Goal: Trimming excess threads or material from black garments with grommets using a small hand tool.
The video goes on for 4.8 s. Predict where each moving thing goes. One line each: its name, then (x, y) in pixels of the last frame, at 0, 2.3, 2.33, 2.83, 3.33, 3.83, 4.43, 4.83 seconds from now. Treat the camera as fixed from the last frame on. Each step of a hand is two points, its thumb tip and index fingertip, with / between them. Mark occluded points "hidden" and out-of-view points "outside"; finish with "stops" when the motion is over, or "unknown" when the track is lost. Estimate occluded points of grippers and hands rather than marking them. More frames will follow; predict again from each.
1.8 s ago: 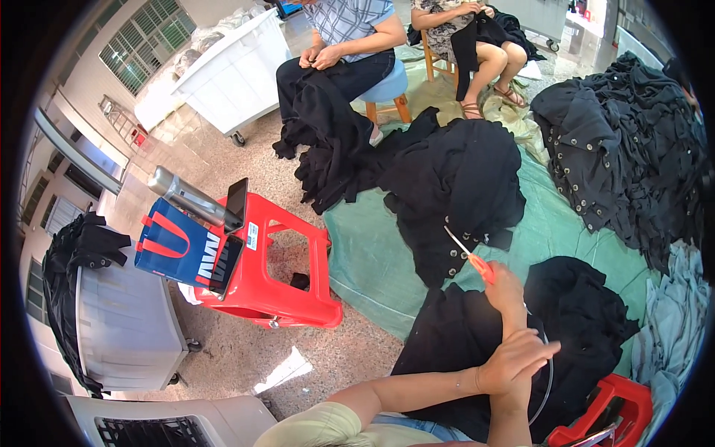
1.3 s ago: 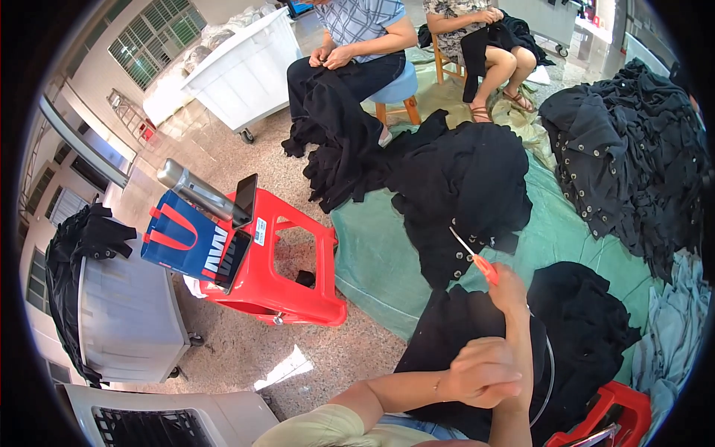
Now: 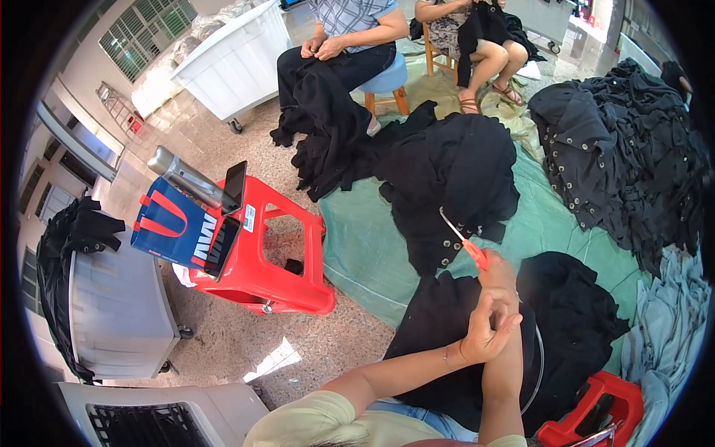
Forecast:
orange-handled tool with metal tip: (470, 248) (467, 251) (462, 253) (560, 270) (445, 390) (439, 366) (464, 358) (453, 365)
black garment with round buttons: (442, 326) (442, 326) (442, 326) (442, 326) (459, 342) (455, 338) (456, 337) (460, 332)
left hand: (517, 317)/(507, 292) (521, 307)/(514, 286) (517, 289)/(519, 285) (396, 269)/(399, 270) (418, 273)/(429, 278) (400, 273)/(411, 264) (408, 281)/(419, 273) (409, 271)/(424, 272)
right hand: (478, 264)/(481, 256) (478, 267)/(480, 259) (476, 267)/(479, 259) (564, 300)/(575, 284) (439, 400)/(453, 396) (433, 379)/(451, 383) (449, 370)/(459, 364) (441, 382)/(456, 367)

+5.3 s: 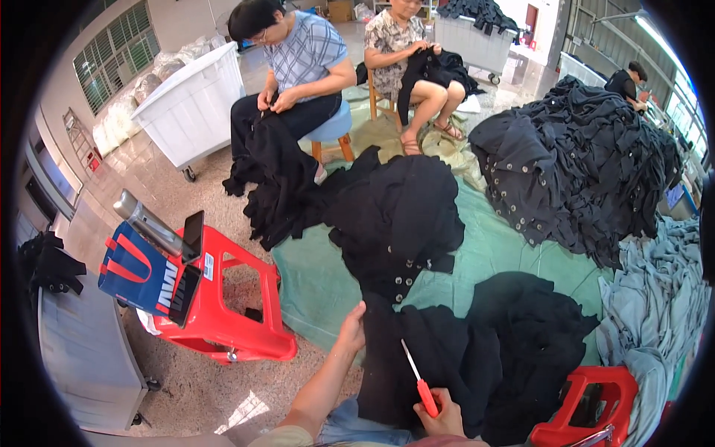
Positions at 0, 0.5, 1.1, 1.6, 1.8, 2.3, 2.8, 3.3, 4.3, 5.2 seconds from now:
orange-handled tool with metal tip: (423, 390) (412, 388) (414, 393) (403, 401) (412, 405) (409, 425) (538, 401) (517, 381) (357, 319) (509, 396)
black garment with round buttons: (425, 360) (429, 352) (434, 354) (425, 350) (432, 352) (433, 351) (372, 347) (450, 352) stops
left hand: (363, 300)/(377, 299) (358, 296)/(367, 296) (372, 318)/(381, 315) (353, 310)/(363, 311) (359, 321)/(371, 323) (359, 345)/(369, 347) (168, 265)/(177, 246) (303, 250)/(330, 239) (227, 316)/(248, 283) (427, 400)/(431, 392)
right hand: (416, 404)/(430, 391) (402, 405)/(419, 401) (405, 408)/(419, 399) (396, 416)/(410, 414) (404, 422)/(418, 419) (406, 440)/(421, 433) (518, 408)/(523, 401) (502, 394)/(512, 382) (376, 335)/(379, 314) (495, 405)/(504, 398)

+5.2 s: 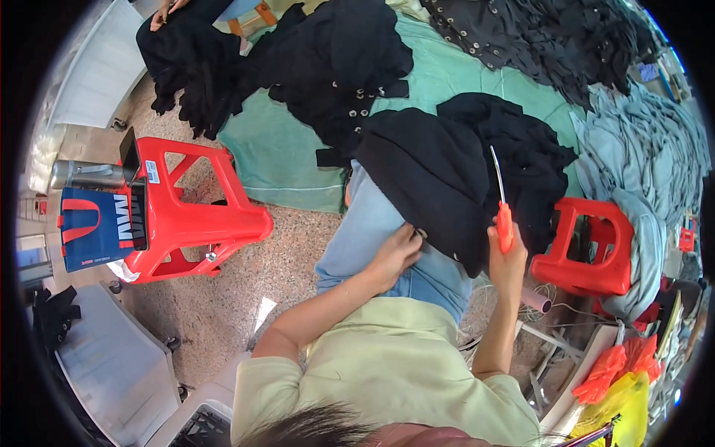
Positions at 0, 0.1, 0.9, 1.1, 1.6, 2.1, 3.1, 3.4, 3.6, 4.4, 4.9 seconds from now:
orange-handled tool with metal tip: (504, 216) (500, 228) (389, 253) (388, 245) (410, 237) (412, 229) (410, 233) (421, 236) (406, 247) (621, 321) (476, 223)
black garment with round buttons: (430, 181) (428, 180) (398, 188) (400, 188) (415, 182) (413, 178) (415, 181) (409, 175) (406, 177) (413, 183) (407, 181)
left hand: (415, 232)/(417, 225) (418, 227)/(419, 222) (278, 174)/(288, 161) (277, 175)/(291, 162) (326, 203)/(331, 205) (336, 205)/(333, 211) (338, 215)/(342, 214) (294, 177)/(305, 174) (286, 174)/(299, 167) (345, 208)/(352, 208) (358, 217)/(362, 223)
right hand: (491, 228)/(499, 219) (489, 240)/(495, 232) (386, 272)/(403, 260) (384, 264)/(399, 253) (403, 253)/(416, 241) (402, 245)/(416, 235) (400, 249)/(415, 238) (406, 252)/(419, 240) (397, 266)/(413, 254) (622, 297)/(618, 281) (461, 235)/(465, 222)

